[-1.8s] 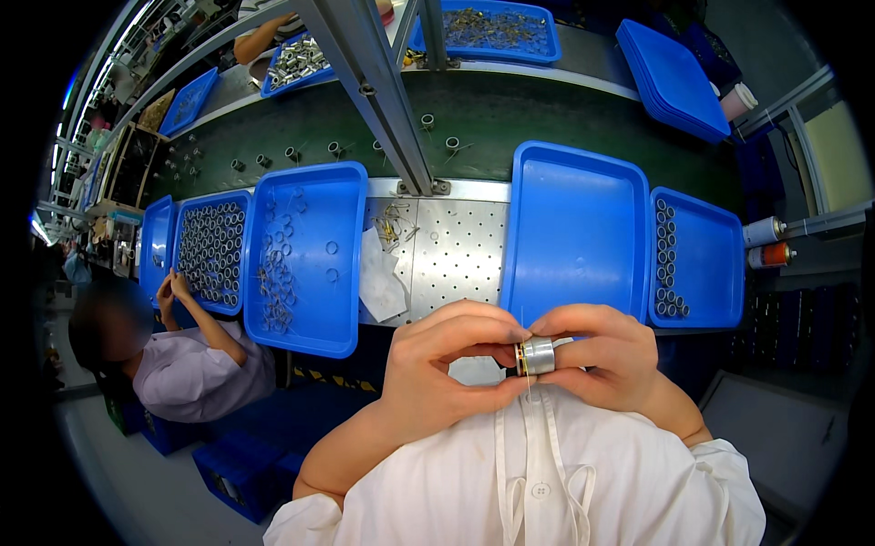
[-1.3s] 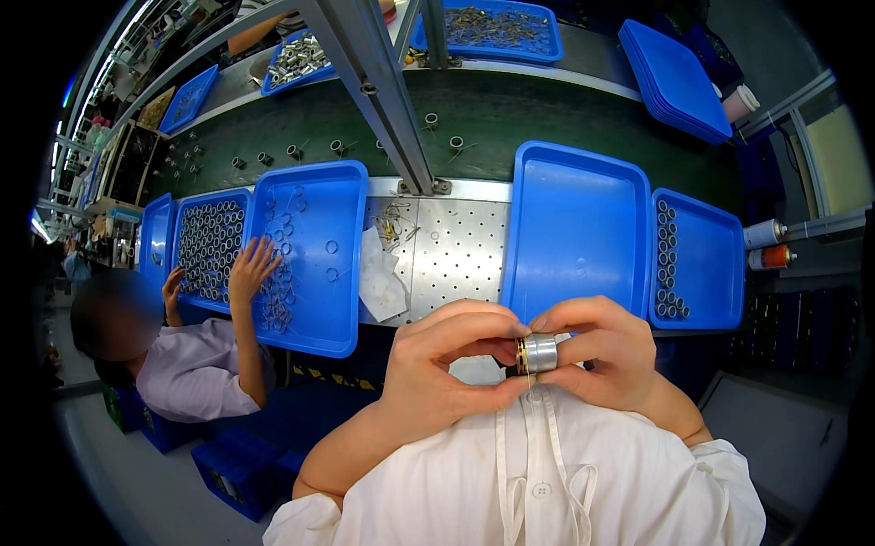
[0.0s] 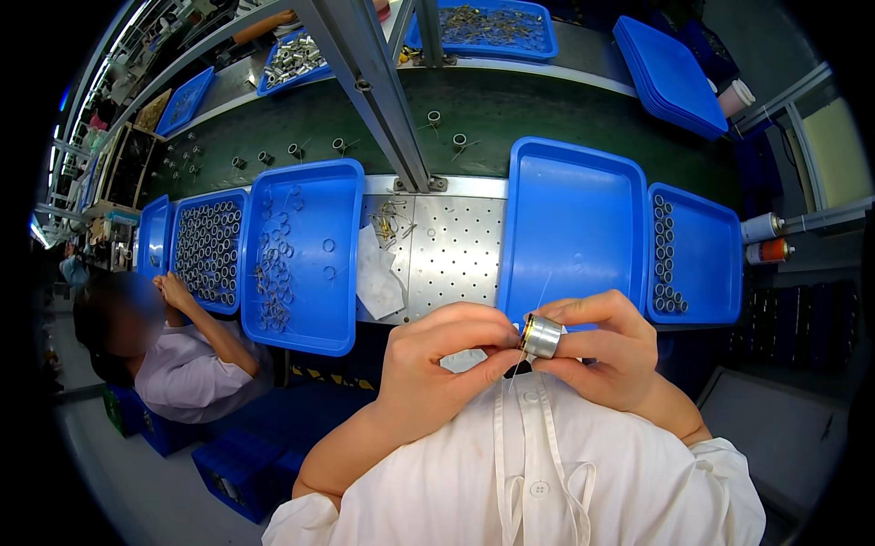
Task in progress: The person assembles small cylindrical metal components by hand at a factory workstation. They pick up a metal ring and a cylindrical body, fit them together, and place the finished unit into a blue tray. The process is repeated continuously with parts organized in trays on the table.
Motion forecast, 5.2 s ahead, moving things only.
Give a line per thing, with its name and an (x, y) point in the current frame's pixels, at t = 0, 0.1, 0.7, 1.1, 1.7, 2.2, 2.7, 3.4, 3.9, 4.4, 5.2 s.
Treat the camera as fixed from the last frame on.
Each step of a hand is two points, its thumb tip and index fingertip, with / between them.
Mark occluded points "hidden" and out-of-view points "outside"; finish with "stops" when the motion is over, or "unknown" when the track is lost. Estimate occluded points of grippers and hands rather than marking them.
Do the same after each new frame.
silver cylinder with brass ring and wire: (541, 336) (541, 337) (536, 345) (535, 355) (521, 311) (416, 334) (369, 354) (458, 320) (504, 328) (518, 329) (515, 329)
small metal cylinder with wire: (459, 141) (459, 141) (459, 141) (459, 141) (459, 141) (469, 138) hidden hidden hidden hidden (669, 266)
small metal cylinder with wire: (433, 117) (433, 117) (433, 117) (433, 117) (433, 117) (433, 117) (576, 167) (708, 243) (692, 272) (678, 270) hidden
left hand: (511, 360)/(510, 340) (511, 359)/(511, 341) (533, 380)/(513, 320) (551, 374)/(505, 342) (503, 348)/(486, 307) (416, 354)/(409, 340) (369, 363)/(366, 356) (447, 334)/(447, 326) (495, 342)/(496, 334) (509, 340)/(512, 334) (507, 338)/(508, 332)
right hand: (532, 366)/(546, 347) (532, 367)/(546, 349) (538, 378)/(542, 356) (539, 388)/(540, 366) (516, 344)/(526, 326) (475, 147)/(476, 138) (464, 124)/(459, 120) (697, 255)/(699, 251) (682, 281)/(684, 278) (669, 279)/(671, 277) (671, 273)/(670, 272)

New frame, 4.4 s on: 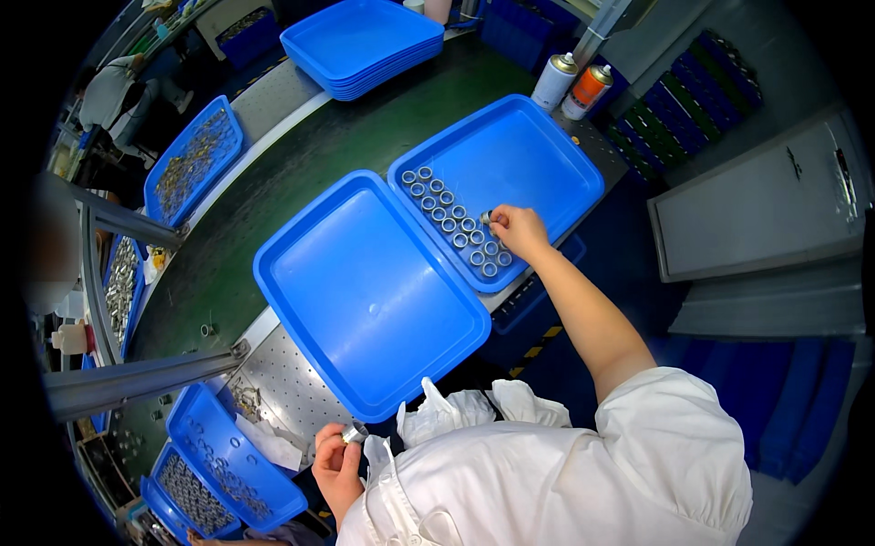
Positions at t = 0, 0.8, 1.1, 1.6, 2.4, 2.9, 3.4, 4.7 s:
silver cylinder with brass ring and wire: (354, 433) (354, 433) (353, 432) (351, 431) (328, 470) (324, 491) (328, 496) (348, 433)
small metal cylinder with wire: (208, 330) (208, 330) (208, 330) (208, 330) (208, 330) (221, 309) hidden hidden
small metal cylinder with wire: (166, 390) (166, 390) (166, 390) (166, 390) (166, 390) (166, 390) (171, 375) (470, 199)
left hand: (355, 446)/(351, 441) (353, 444)/(350, 440) (355, 446)/(349, 441) (355, 446)/(346, 441) (338, 481)/(330, 479) (333, 497)/(327, 497) (334, 501)/(330, 499) (350, 447)/(345, 442)
right hand: (493, 226)/(495, 222) (489, 220)/(488, 219) (488, 223)/(487, 222) (494, 239)/(497, 218) (271, 300)/(266, 294) (222, 310)/(216, 307) (209, 330)/(205, 331) (476, 201)/(478, 197)

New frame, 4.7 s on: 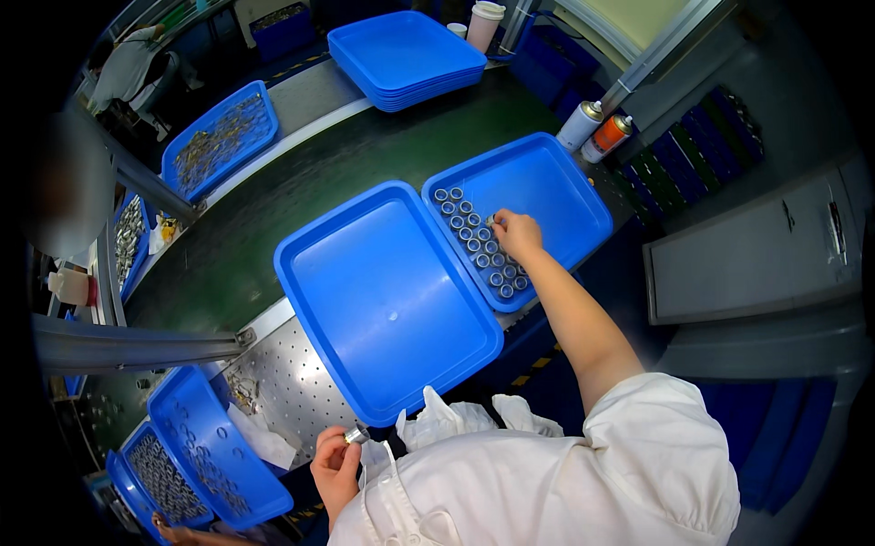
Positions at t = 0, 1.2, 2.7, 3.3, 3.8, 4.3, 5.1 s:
silver cylinder with brass ring and wire: (357, 434) (357, 440) (353, 438) (339, 456) (317, 500) (316, 514) (317, 515)
small metal cylinder with wire: (155, 370) (155, 370) (155, 370) (155, 370) (155, 370) (168, 335) hidden
left hand: (357, 448)/(353, 443) (360, 452)/(354, 447) (355, 452)/(349, 447) (344, 468)/(337, 464) (324, 506)/(319, 503) (323, 519)/(320, 518) (323, 521)/(321, 517)
right hand: (495, 226)/(497, 222) (504, 218)/(502, 216) (533, 220)/(540, 219) (393, 248)/(397, 249) (200, 385)/(196, 379) (182, 325)/(177, 322) (153, 356)/(150, 353)

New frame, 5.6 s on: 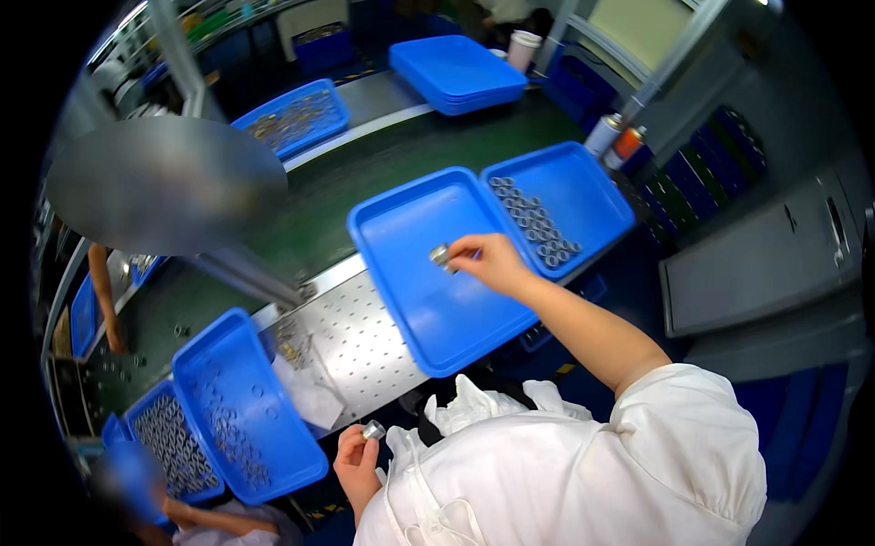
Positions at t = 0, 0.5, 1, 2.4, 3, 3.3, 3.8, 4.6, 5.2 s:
silver cylinder with brass ring and wire: (373, 430) (431, 413) (441, 408) (467, 330) (476, 346) (471, 353) (467, 356) (474, 369) (483, 368)
small metal cylinder with wire: (442, 255) (537, 186) hidden hidden hidden hidden hidden hidden hidden
left hand: (379, 444)/(375, 439) (434, 427)/(431, 421) (444, 421)/(440, 415) (474, 353)/(464, 341) (463, 379)/(456, 367) (450, 383)/(446, 375) (447, 385)/(442, 379) (487, 378)/(439, 372) (503, 371)/(447, 373)
right hand: (455, 264)/(450, 256) (540, 190)/(540, 186) (528, 190)/(529, 187) (508, 320)/(486, 293) (488, 368)/(475, 327) (477, 381)/(483, 338) (470, 384)/(477, 341) (499, 383)/(466, 350) (503, 384)/(474, 349)

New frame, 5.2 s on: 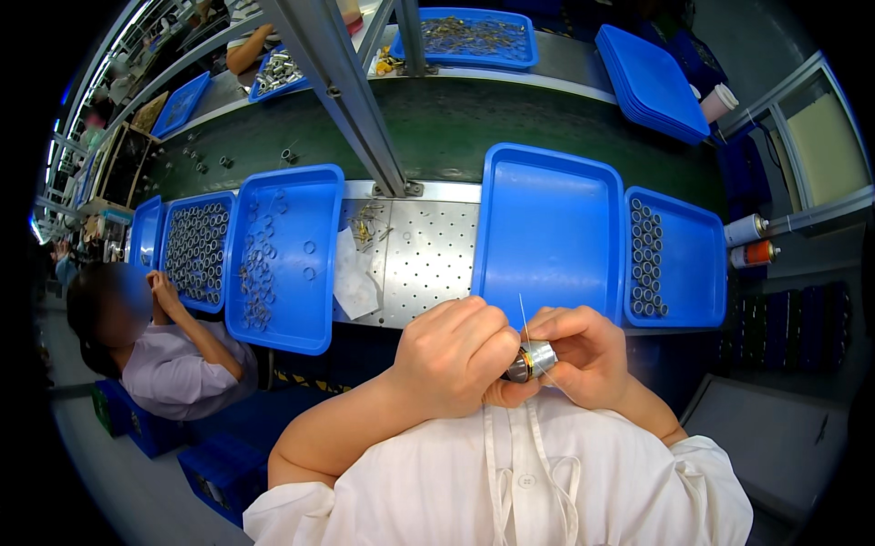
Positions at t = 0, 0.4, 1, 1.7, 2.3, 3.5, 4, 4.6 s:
silver cylinder with brass ring and wire: (533, 360) (536, 331) (536, 323) (531, 322) (535, 326) (532, 361) (544, 341) (551, 333)
left hand: (549, 375)/(499, 343) (515, 352)/(513, 304) (508, 341)/(507, 327) (500, 343)/(504, 324) (504, 339)/(503, 323) (544, 370)/(496, 345) (539, 367)/(492, 352) (514, 352)/(528, 345)
right hand: (538, 386)/(536, 337) (530, 352)/(549, 320) (533, 341)/(544, 323) (541, 339)/(537, 333) (532, 345)/(549, 324) (530, 388)/(544, 341) (538, 365)/(559, 322) (547, 361)/(563, 313)

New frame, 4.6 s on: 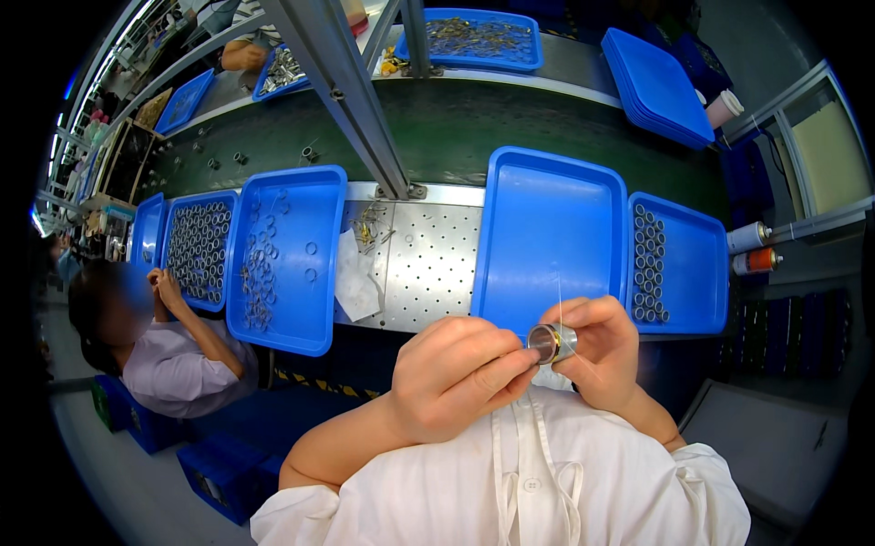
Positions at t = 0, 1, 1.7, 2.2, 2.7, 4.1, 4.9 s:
silver cylinder with brass ring and wire: (552, 343) (549, 324) (543, 327) (541, 331) (539, 333) stops
left hand: (515, 360)/(528, 355) (516, 331)/(518, 318) (516, 335)/(518, 325) (513, 346)/(517, 332) (506, 349)/(514, 335) stops
right hand: (547, 370)/(565, 322) (572, 311)/(553, 313) (558, 322)/(553, 316) (546, 346)/(556, 317) (533, 356)/(552, 322) (536, 351)/(538, 339) (541, 359)/(539, 351)

